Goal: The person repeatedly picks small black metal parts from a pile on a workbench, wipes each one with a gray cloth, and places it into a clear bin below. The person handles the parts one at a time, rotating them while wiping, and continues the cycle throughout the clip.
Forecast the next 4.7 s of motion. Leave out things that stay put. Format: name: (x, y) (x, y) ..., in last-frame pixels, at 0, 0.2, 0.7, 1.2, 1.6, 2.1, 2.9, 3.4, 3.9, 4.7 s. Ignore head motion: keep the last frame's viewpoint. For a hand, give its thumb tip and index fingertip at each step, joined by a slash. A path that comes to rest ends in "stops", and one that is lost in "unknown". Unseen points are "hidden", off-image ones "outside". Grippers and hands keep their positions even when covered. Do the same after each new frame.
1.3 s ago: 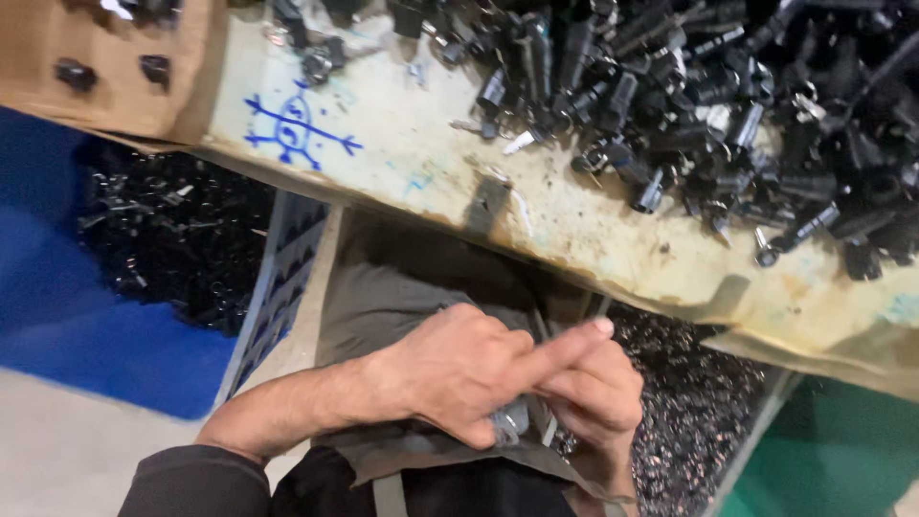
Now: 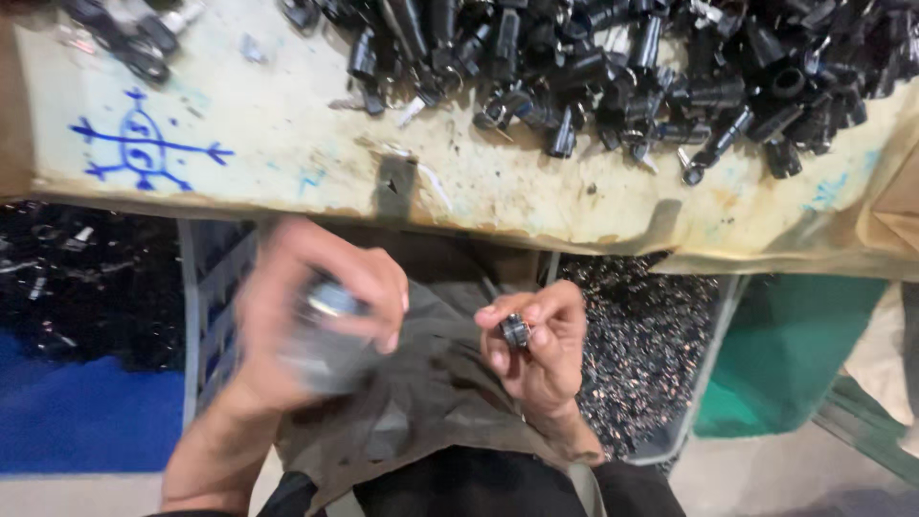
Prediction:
small black lock core with metal cap: (514, 332) (472, 343) (484, 318) (495, 298) (514, 299) (500, 341) hidden hidden (475, 310) (476, 313)
black cylindrical lock housing: hidden hidden hidden hidden (162, 20) (451, 332) (439, 332) (431, 332) (438, 319) (438, 319)
left hand: (381, 321)/(371, 279) (462, 372)/(480, 273) (391, 380)/(444, 259) (156, 85)/(126, 27) (177, 82)/(175, 71) (458, 356)/(480, 261) (452, 366)/(466, 299) (458, 354)/(449, 314) (412, 343)/(431, 305) (390, 350)/(424, 308)
right hand: (541, 333)/(537, 316) (494, 349)/(504, 338) (463, 343)/(453, 332) (521, 287)/(483, 277) (541, 292)/(523, 261) (508, 351)/(519, 324) (498, 338)/(498, 328) (444, 337)/(453, 280) (474, 326)/(470, 302) (459, 327)/(458, 303)

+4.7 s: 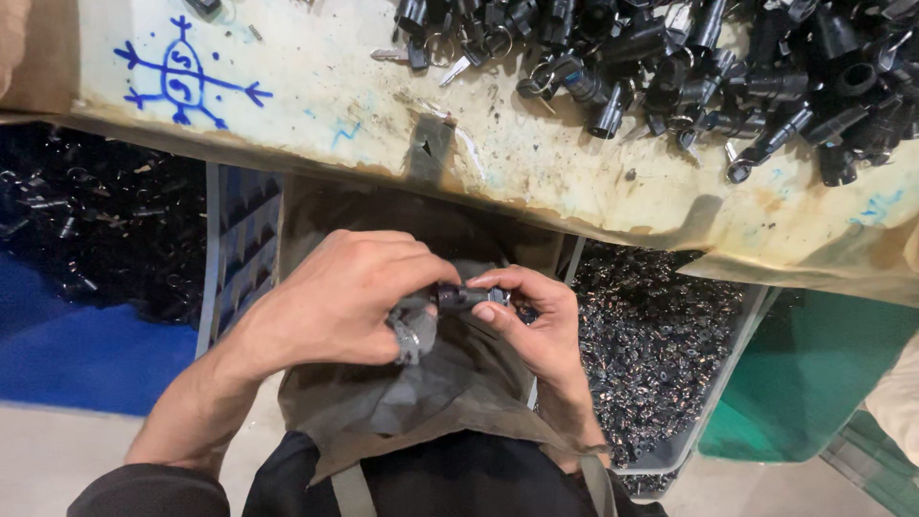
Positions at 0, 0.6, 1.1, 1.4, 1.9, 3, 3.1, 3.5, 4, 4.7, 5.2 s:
small black lock core with metal cap: (497, 297) (511, 278) (501, 297) (503, 297) hidden hidden hidden hidden (472, 289) (485, 304) (462, 330)
black cylindrical lock housing: (458, 297) (472, 266) (468, 286) (469, 282) (468, 284) (466, 292) (463, 293) (461, 294) (449, 290) hidden hidden
left hand: (408, 322)/(448, 282) (434, 273)/(439, 251) (422, 303)/(432, 275) (425, 304)/(427, 276) (431, 306)/(441, 270) (428, 311)/(435, 282) (422, 313)/(434, 283) (423, 318)/(429, 289) (429, 315)/(423, 294) (421, 320)/(482, 275) (407, 333)/(450, 310)
right hand: (477, 309)/(479, 285) (486, 284)/(495, 259) (459, 306)/(466, 267) (454, 298)/(464, 263) (457, 303)/(466, 260) (447, 307)/(465, 266) (444, 310)/(461, 267) (446, 309)/(463, 269) (450, 297)/(468, 258) (516, 295)/(462, 292) (479, 317)/(446, 341)

